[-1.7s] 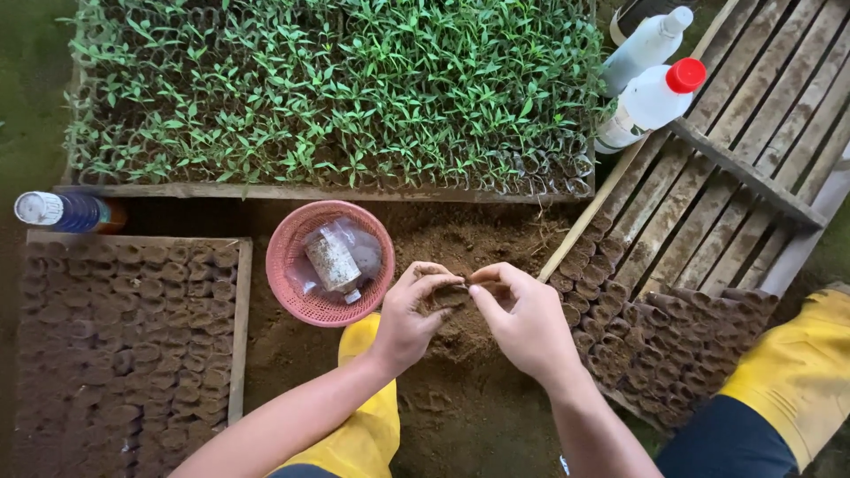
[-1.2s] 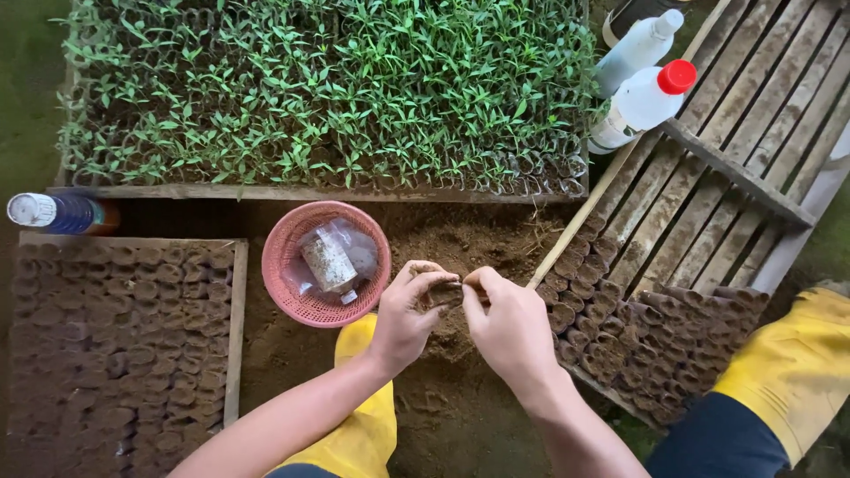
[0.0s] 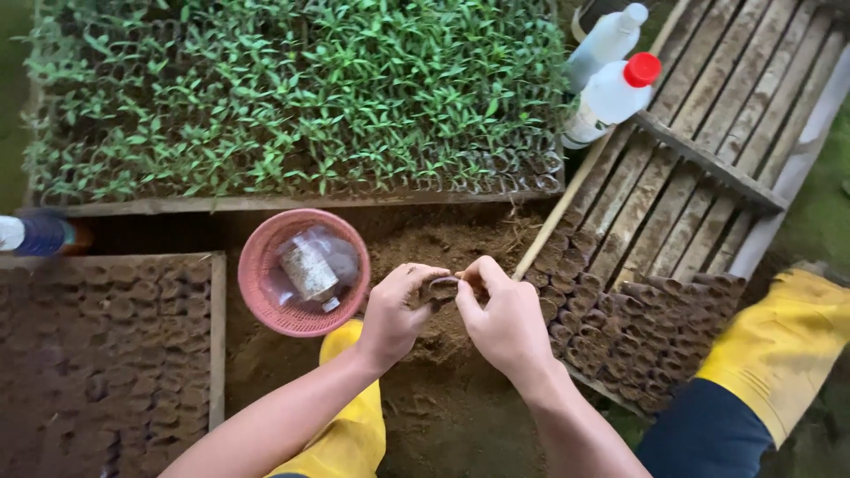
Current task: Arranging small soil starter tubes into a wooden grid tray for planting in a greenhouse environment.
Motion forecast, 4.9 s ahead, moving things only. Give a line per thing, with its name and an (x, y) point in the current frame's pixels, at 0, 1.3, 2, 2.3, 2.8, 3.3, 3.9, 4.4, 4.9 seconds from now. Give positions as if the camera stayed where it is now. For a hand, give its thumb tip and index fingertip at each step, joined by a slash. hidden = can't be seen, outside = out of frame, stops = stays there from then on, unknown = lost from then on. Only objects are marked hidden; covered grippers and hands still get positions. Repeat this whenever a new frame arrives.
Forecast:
soil-filled plastic starter tube: (441, 288) (719, 268) (703, 270) (691, 273) (690, 274) (686, 274) (700, 275) (688, 272) (700, 275)
left hand: (439, 295)/(450, 273) (689, 275)/(710, 235) (664, 268)/(679, 258) (658, 270)/(673, 268) (659, 269)/(669, 268) (661, 266)/(672, 267) (671, 266)/(682, 270) (669, 266)/(679, 269) (669, 266)/(676, 266)
right hand: (462, 289)/(461, 288) (737, 275)/(734, 276) (728, 276)/(725, 276) (708, 280)/(705, 280) (709, 281)/(706, 277) (693, 283)/(694, 277) (716, 287)/(727, 281) (685, 277)/(689, 271) (716, 272)/(717, 271)

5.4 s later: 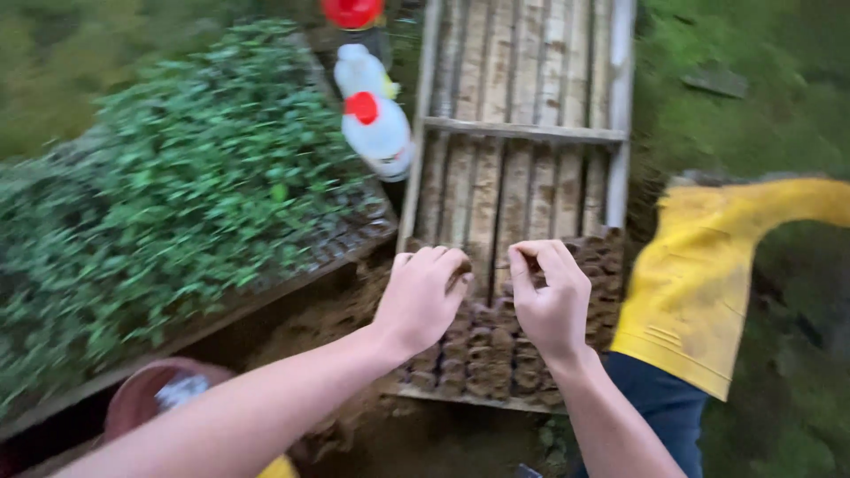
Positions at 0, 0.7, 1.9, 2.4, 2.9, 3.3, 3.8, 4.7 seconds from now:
clear plastic starter tube: hidden hidden (137, 425) (148, 413) (158, 428) (160, 422) (148, 424) (151, 426)
left hand: (467, 279)/(467, 272) (122, 429)/(121, 414) (150, 431)/(137, 390) (135, 422)/(144, 411) (151, 443)/(144, 442) (148, 441)/(136, 432) (134, 435)/(123, 435) (114, 440)/(114, 438)
right hand: (514, 249)/(511, 253) (113, 421)/(102, 425) (145, 434)/(129, 412) (169, 416)/(161, 398) (167, 420)/(166, 402) (181, 429)/(184, 429) (163, 442)/(162, 427) (170, 427)/(168, 417)

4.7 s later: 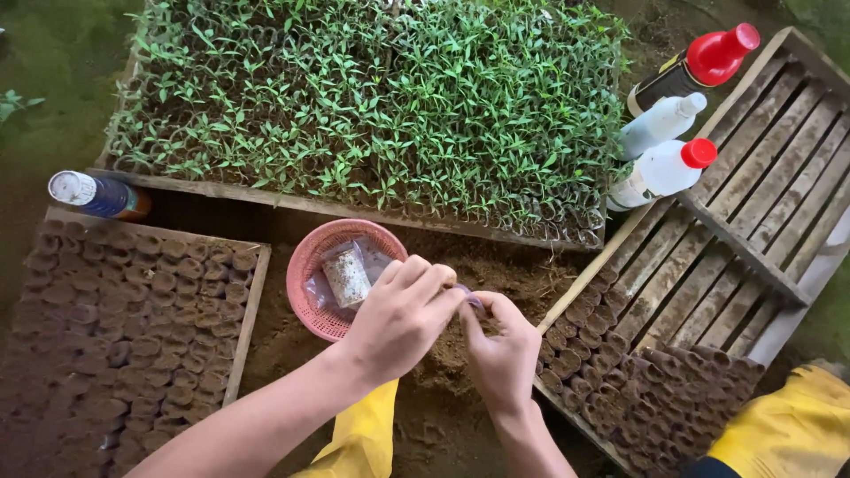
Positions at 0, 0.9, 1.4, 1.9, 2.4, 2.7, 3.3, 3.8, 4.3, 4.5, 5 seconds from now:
clear plastic starter tube: (469, 299) (444, 280) (450, 284) (454, 287) (449, 288) (449, 288) (457, 294) (471, 308) (457, 314) stops
left hand: (457, 295)/(455, 292) (439, 288)/(447, 292) (448, 295)/(449, 301) (451, 308)/(449, 311) (450, 305)/(450, 306) (448, 306)/(449, 308) (449, 311)/(459, 313) (454, 301)/(473, 299) (433, 265)/(481, 290) (441, 266)/(483, 298) (455, 276)/(482, 314)
right hand: (463, 306)/(462, 297) (426, 333)/(433, 309) (464, 326)/(456, 317) (476, 315)/(461, 292) (485, 313)/(470, 301) (466, 352)/(459, 339) (483, 306)/(475, 289) (478, 312)/(460, 286) (467, 309)/(459, 300) (470, 312)/(465, 295) (479, 309)/(482, 316)

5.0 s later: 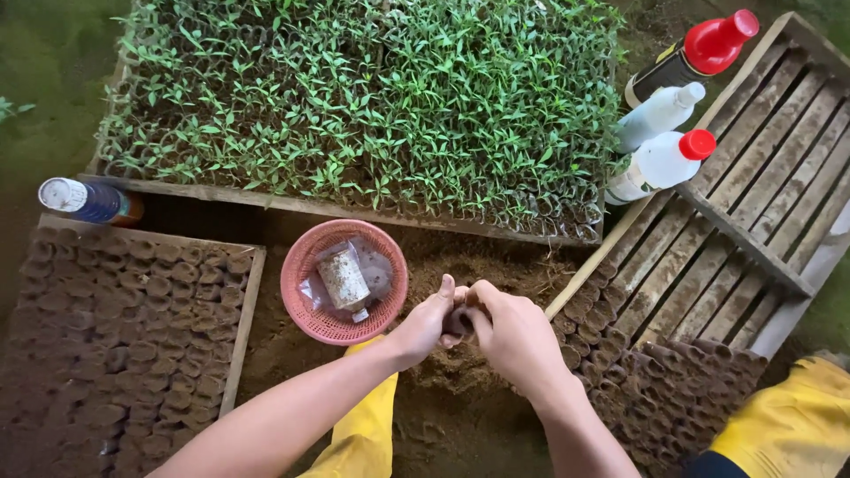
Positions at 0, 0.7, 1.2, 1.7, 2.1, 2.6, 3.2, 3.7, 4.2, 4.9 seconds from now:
left hand: (450, 277)/(478, 314) (468, 335)/(483, 319) (466, 340)/(472, 331) (469, 342)/(470, 332) (475, 344)/(468, 337) (473, 335)/(474, 334) (474, 339)/(483, 321) (477, 329)/(483, 316) (470, 323)/(478, 316) (471, 316)/(476, 307)
right hand: (474, 310)/(477, 317) (468, 316)/(471, 318) (461, 324)/(472, 324) (454, 332)/(475, 320) (452, 328)/(474, 323) (458, 315)/(460, 313) (458, 319)/(456, 310) (505, 300)/(496, 290) (463, 317)/(467, 307) (494, 298)/(493, 294)

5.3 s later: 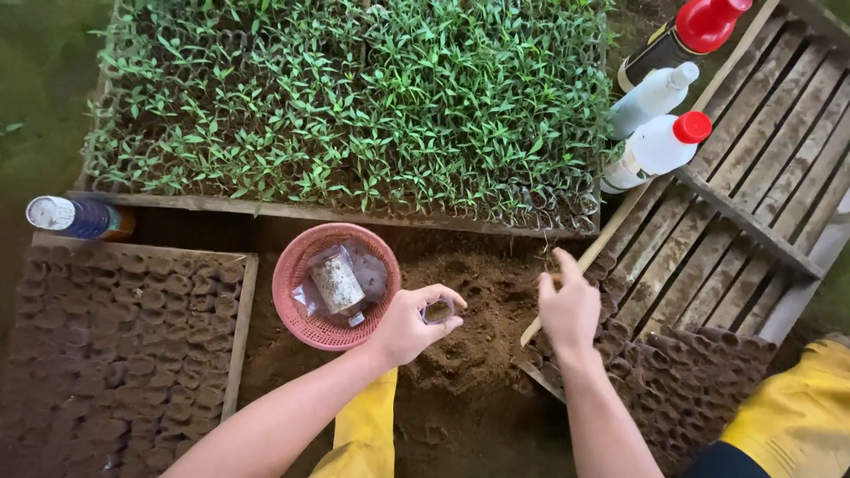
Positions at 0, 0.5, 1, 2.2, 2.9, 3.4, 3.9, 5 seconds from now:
left hand: (461, 319)/(464, 304) (448, 313)/(453, 304) (453, 316)/(455, 302) (464, 332)/(453, 333) (473, 337)/(459, 329) (472, 330)/(459, 329) (462, 332)/(459, 331) (469, 338)/(464, 328)
right hand: (536, 278)/(542, 254) (432, 337)/(445, 319) (471, 317)/(465, 305) (460, 320)/(459, 318) (465, 323)/(461, 323) (450, 320)/(462, 316) (448, 325)/(459, 318) (458, 308)/(457, 317)

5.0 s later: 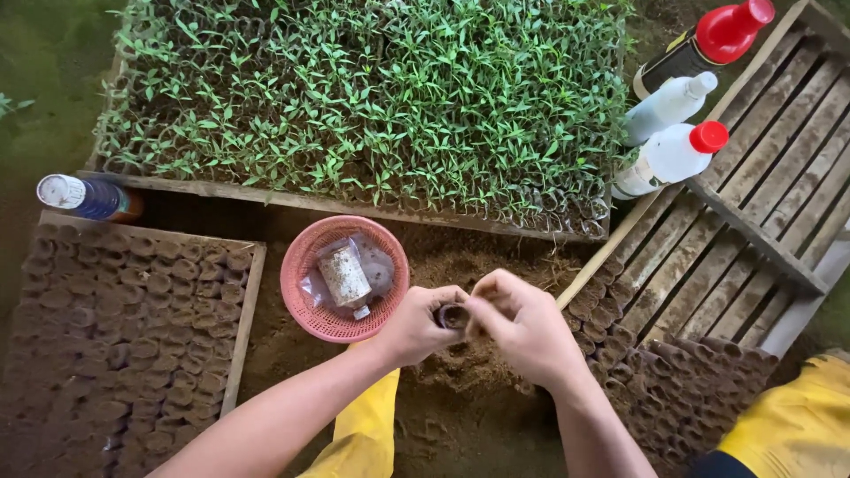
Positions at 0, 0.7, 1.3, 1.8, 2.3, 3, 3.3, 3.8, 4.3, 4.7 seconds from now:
clear plastic starter tube: (452, 316) (440, 307) (449, 311) (447, 311) (452, 310) (457, 307) (462, 305) (468, 313) (485, 310) (477, 312)
left hand: (476, 335)/(472, 326) (471, 317)/(469, 308) (470, 323)/(476, 306) (463, 321)/(475, 309) (465, 323)/(468, 311) (473, 323)/(479, 293) (474, 324)/(479, 296) (471, 323)/(480, 302) (447, 323)/(461, 284) (471, 325)/(487, 290)
right hand: (469, 305)/(467, 314) (464, 354)/(450, 339) (487, 331)/(470, 316) (479, 330)/(447, 313) (450, 309)/(458, 285) (457, 310)/(456, 264) (469, 311)/(469, 268) (468, 315)/(467, 270) (479, 313)/(484, 268) (478, 313)/(480, 264)

